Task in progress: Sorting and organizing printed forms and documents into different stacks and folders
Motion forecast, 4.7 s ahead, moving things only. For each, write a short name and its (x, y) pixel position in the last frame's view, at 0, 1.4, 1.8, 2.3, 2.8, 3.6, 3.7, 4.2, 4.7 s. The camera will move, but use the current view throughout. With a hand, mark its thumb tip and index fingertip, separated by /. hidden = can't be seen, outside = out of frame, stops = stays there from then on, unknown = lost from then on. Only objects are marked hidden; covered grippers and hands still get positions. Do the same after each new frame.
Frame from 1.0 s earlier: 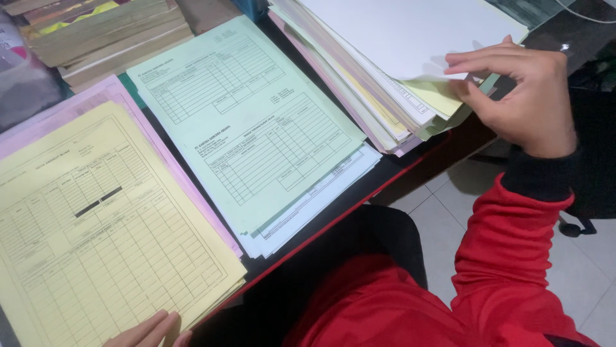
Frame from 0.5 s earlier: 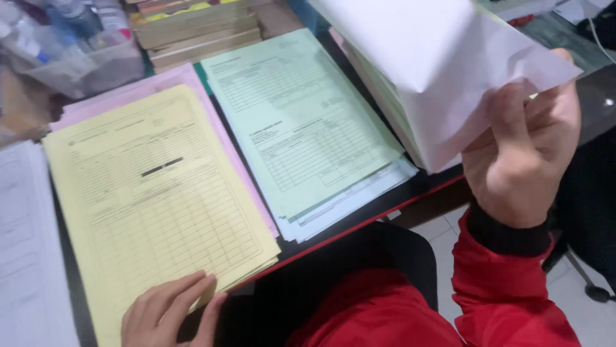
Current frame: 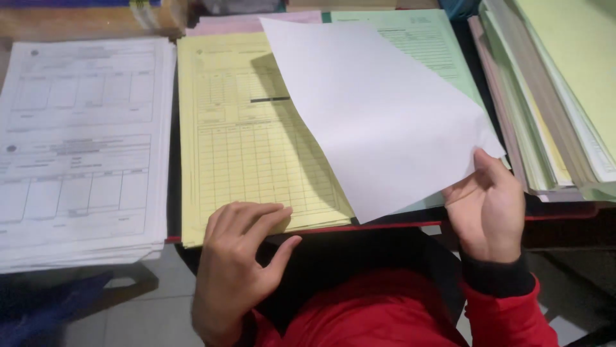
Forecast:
white paper sheet: (375, 116) (136, 176) (127, 177) (117, 159) stops
pale yellow paper sheet: (579, 63) (579, 63) (579, 63) (579, 63) (579, 63) (579, 63) (579, 63) outside outside
left hand: (298, 235)/(289, 212) outside outside (88, 269)/(89, 247) (96, 259)/(84, 236) (307, 221)/(301, 218) (306, 217)/(303, 217) (301, 213)/(301, 211) (300, 217)/(297, 208)
right hand: (476, 151)/(466, 129) (310, 237)/(298, 229) (311, 232)/(304, 227) (310, 234)/(303, 228) (309, 235)/(302, 230) (615, 173)/outside (597, 201)/outside outside outside

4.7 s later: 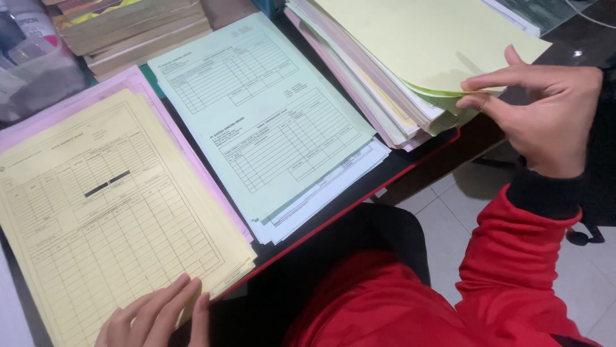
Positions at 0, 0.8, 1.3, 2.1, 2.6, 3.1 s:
pale yellow paper sheet: (438, 37) (423, 22) (466, 28) (274, 145) (272, 146) (259, 160)
left hand: (201, 289)/(195, 282) (200, 291)/(194, 283) (195, 293)/(189, 290) (196, 309)/(179, 301) (201, 306)/(182, 300) (290, 235)/(244, 220)
right hand: (455, 89)/(470, 81) (480, 32)/(518, 51) outside (348, 162)/(336, 167) (346, 195)/(363, 135) (342, 215)/(329, 154)

